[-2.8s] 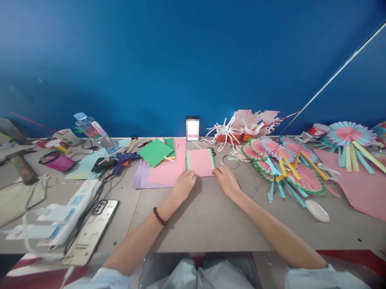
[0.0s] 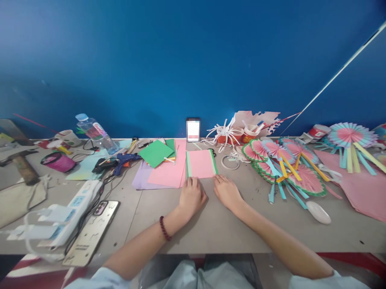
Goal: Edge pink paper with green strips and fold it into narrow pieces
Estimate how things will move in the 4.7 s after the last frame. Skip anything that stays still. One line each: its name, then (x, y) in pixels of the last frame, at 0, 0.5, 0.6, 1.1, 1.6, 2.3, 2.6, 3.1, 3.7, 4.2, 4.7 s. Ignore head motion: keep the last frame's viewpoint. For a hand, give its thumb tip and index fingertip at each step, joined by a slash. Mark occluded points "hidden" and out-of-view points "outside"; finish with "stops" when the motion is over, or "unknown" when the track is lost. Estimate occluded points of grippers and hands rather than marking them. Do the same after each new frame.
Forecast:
pink paper with green edge strips: (201, 164) (201, 163) (201, 164) (201, 164) (201, 165) (203, 173) (205, 172) (204, 169) (212, 170) (208, 167) (205, 162)
left hand: (200, 190)/(198, 182) (194, 185)/(196, 184) (193, 183)/(194, 183) (192, 178)/(193, 179) (192, 172)/(195, 172) (189, 168)/(189, 167) (186, 169)/(186, 165) (204, 185)/(204, 186) (191, 178)/(200, 170) (193, 176)/(198, 171) (191, 173)/(194, 169)
right hand: (217, 186)/(213, 177) (219, 182)/(212, 176) (219, 181)/(212, 176) (219, 184)/(213, 180) (218, 174)/(215, 176) (220, 172)/(219, 168) (222, 170)/(222, 169) (207, 198)/(200, 193) (220, 180)/(220, 177) (223, 177)/(215, 171) (224, 175)/(216, 169)

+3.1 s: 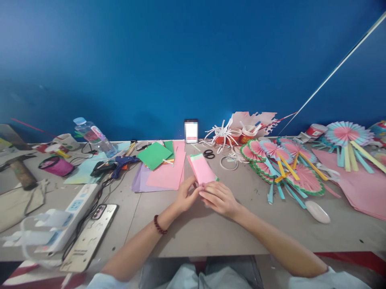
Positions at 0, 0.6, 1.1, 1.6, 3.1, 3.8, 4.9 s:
left hand: (202, 186)/(202, 187) (189, 179)/(198, 172) (192, 178)/(197, 172) (189, 175)/(192, 171) (194, 176)/(197, 179) stops
right hand: (205, 200)/(199, 194) (219, 181)/(218, 178) (221, 178)/(213, 172) (223, 176)/(214, 170) (213, 174)/(213, 176) (213, 176)/(212, 179) (214, 179)/(210, 180)

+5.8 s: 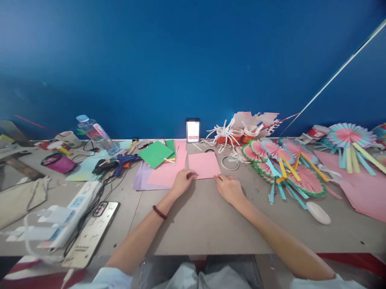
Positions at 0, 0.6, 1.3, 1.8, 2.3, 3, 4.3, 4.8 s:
left hand: (196, 175)/(197, 176) (196, 176)/(197, 176) (195, 175)/(197, 177) (196, 178)/(196, 180) (194, 182)/(195, 184) (202, 193)/(201, 182) stops
right hand: (219, 183)/(215, 179) (220, 184)/(215, 178) (220, 184)/(214, 178) (220, 184)/(215, 178) (220, 186)/(214, 178) (215, 190)/(210, 178) (213, 188)/(211, 176) (212, 189)/(210, 176)

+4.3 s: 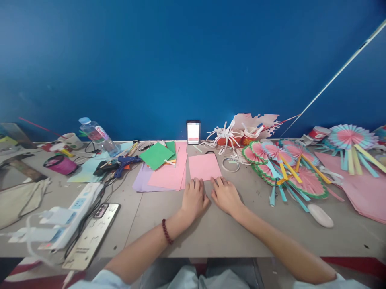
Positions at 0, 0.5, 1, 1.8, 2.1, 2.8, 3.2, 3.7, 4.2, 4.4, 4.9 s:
pink paper with green edge strips: (204, 167) (204, 167) (204, 166) (205, 171) (205, 173) (207, 170) (205, 176) (207, 163) (206, 169) stops
left hand: (205, 195)/(203, 180) (204, 192)/(203, 180) (197, 180)/(198, 182) (192, 172)/(193, 171) (191, 171)/(191, 170) (198, 182)/(199, 182) (200, 180)/(200, 186) (194, 181)/(201, 174) (197, 182)/(205, 176) (197, 180)/(200, 178) (193, 181)/(199, 181)
right hand: (214, 190)/(211, 178) (213, 190)/(210, 178) (219, 179)/(216, 177) (221, 173)/(219, 174) (221, 172)/(220, 172) (226, 182)/(219, 182) (208, 202)/(199, 203) (217, 188)/(213, 183) (221, 179)/(215, 177) (221, 177)/(217, 178) (219, 178)/(217, 181)

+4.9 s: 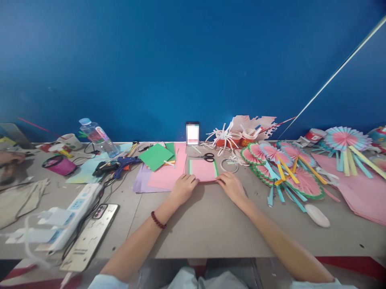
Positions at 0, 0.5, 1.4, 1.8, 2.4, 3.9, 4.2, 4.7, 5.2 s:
left hand: (192, 182)/(198, 182) (195, 181)/(197, 182) (196, 182)/(196, 182) (197, 182)/(196, 183) (194, 183)/(194, 187) (204, 198)/(203, 186) (204, 198)/(204, 189) (196, 189)/(201, 184) (196, 184)/(199, 183)
right hand: (217, 179)/(216, 182) (219, 178)/(215, 180) (218, 179)/(217, 181) (217, 181)/(215, 182) (219, 186)/(218, 187) (219, 192)/(212, 183) (218, 191)/(210, 185) stops

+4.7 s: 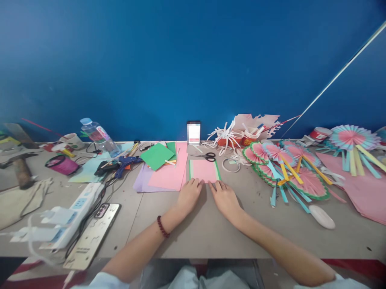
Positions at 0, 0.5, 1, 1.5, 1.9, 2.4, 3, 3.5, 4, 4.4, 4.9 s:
left hand: (198, 189)/(203, 184) (197, 184)/(200, 183) (198, 180)/(198, 183) (198, 178)/(198, 175) (202, 182)/(202, 177) (202, 181)/(200, 177) (204, 184)/(206, 181) (204, 185)/(206, 185) (206, 186)/(207, 187) stops
right hand: (218, 192)/(210, 183) (217, 191)/(209, 183) (213, 183)/(211, 182) (213, 181)/(211, 181) (212, 183)/(207, 183) (213, 184)/(208, 182) (213, 186)/(206, 183) stops

